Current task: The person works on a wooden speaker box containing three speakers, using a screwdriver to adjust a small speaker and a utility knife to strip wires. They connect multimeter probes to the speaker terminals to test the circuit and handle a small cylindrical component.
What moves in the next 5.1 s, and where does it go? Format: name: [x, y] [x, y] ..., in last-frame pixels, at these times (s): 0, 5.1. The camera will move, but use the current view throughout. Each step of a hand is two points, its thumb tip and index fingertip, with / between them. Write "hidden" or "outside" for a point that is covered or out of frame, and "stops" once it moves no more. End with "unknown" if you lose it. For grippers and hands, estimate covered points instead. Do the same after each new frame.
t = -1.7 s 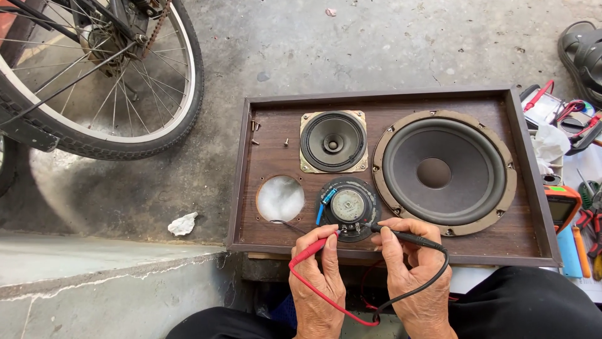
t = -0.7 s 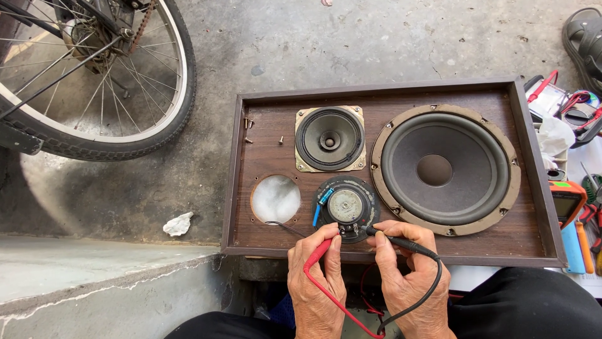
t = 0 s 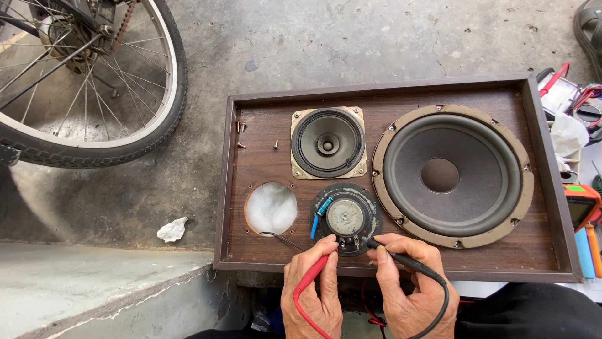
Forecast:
left hand: [331, 258]/[335, 245] [367, 262]/[376, 269]

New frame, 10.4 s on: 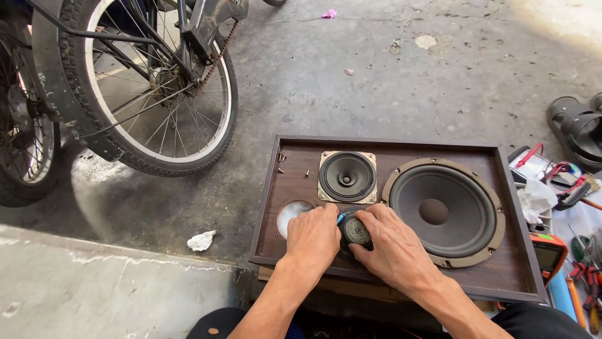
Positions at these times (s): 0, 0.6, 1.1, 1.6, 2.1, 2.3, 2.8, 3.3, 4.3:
small round black speaker with silver magnet: [356, 232] [352, 234] [354, 218] [352, 221] [352, 226] [352, 226] [353, 231] [353, 239] [344, 234]
small blue cylindrical capacitor: [340, 218] [334, 222] [314, 236] [320, 224] [323, 232] [323, 235] [323, 241] [321, 240] [317, 239]
left hand: [330, 228]/[329, 225] [332, 229]/[326, 220] [317, 240]/[307, 237] [326, 229]/[320, 228] [329, 235]/[325, 227] [329, 239]/[329, 231] [327, 244]/[323, 237] [319, 244]/[322, 235] [314, 247]/[316, 238]
right hand: [355, 247]/[355, 218] [348, 251]/[353, 223] [353, 231]/[365, 209] [348, 225]/[364, 218] [346, 227]/[368, 230] [346, 228]/[369, 230] [346, 234]/[372, 233] [368, 222]/[375, 226] [338, 229]/[345, 227]

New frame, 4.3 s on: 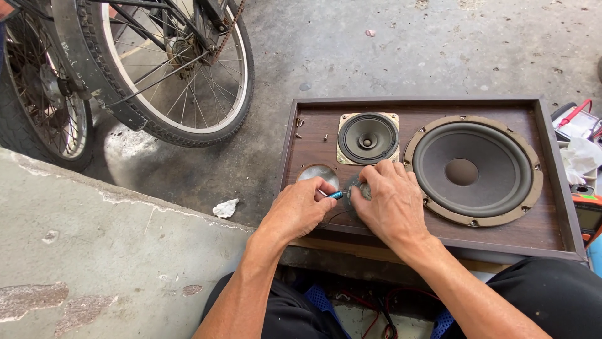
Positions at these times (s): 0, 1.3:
small round black speaker with silver magnet: [363, 193] [378, 194]
right hand: [357, 188]/[364, 186] [390, 199]/[395, 189]

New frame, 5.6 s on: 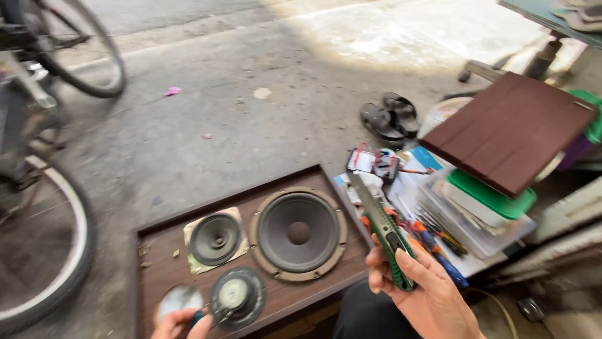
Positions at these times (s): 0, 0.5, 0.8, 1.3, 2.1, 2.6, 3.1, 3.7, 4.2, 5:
small blue cylindrical capacitor: [198, 317] [172, 328] [171, 330] [177, 327] [193, 332] [191, 333] [191, 329] [189, 329] stops
green utility knife: [384, 234] [283, 288] [277, 299] [254, 325] outside outside outside outside outside outside
left hand: [211, 316]/[200, 312] [178, 334]/[177, 334] [175, 333]/[176, 337] [181, 329]/[184, 328] outside/[193, 331] [195, 338]/[193, 331] [193, 335]/[193, 322] [192, 335]/[192, 324] [184, 336]/[190, 327] [185, 336]/[194, 338]
right hand: [400, 253]/[378, 241] [283, 292]/[265, 286] [275, 300]/[261, 305] [246, 315]/[223, 306] outside/[192, 323] [207, 336]/[191, 323] outside/[195, 319] [206, 338]/[198, 315] outside/[192, 318] outside/[196, 321]

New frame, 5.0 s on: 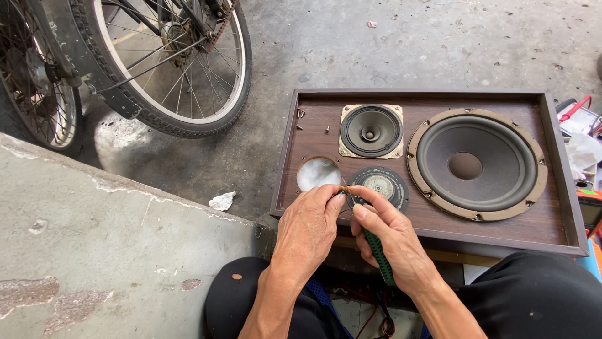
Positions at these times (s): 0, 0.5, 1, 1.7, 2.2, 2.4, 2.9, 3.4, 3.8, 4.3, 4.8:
small blue cylindrical capacitor: [339, 192] [339, 195] [338, 194] [343, 197] [345, 201] [346, 202] [355, 207] hidden hidden hidden hidden
green utility knife: [372, 236] [370, 236] [371, 235] [375, 242] [387, 240] [384, 245] [390, 254] [392, 263] [391, 266] stops
left hand: [340, 196]/[341, 203] [341, 199]/[344, 197] [339, 196]/[339, 208] [346, 204]/[341, 196] [344, 206]/[342, 200] [343, 204]/[345, 199] [344, 207]/[351, 204] [350, 200]/[357, 212] stops
right hand: [358, 209]/[346, 189] [359, 209]/[347, 188] [361, 209]/[348, 191] [362, 212]/[347, 186] [372, 209]/[353, 192] [368, 216]/[353, 193] [373, 218]/[356, 199] [376, 227]/[362, 207] [375, 224]/[360, 208] stops

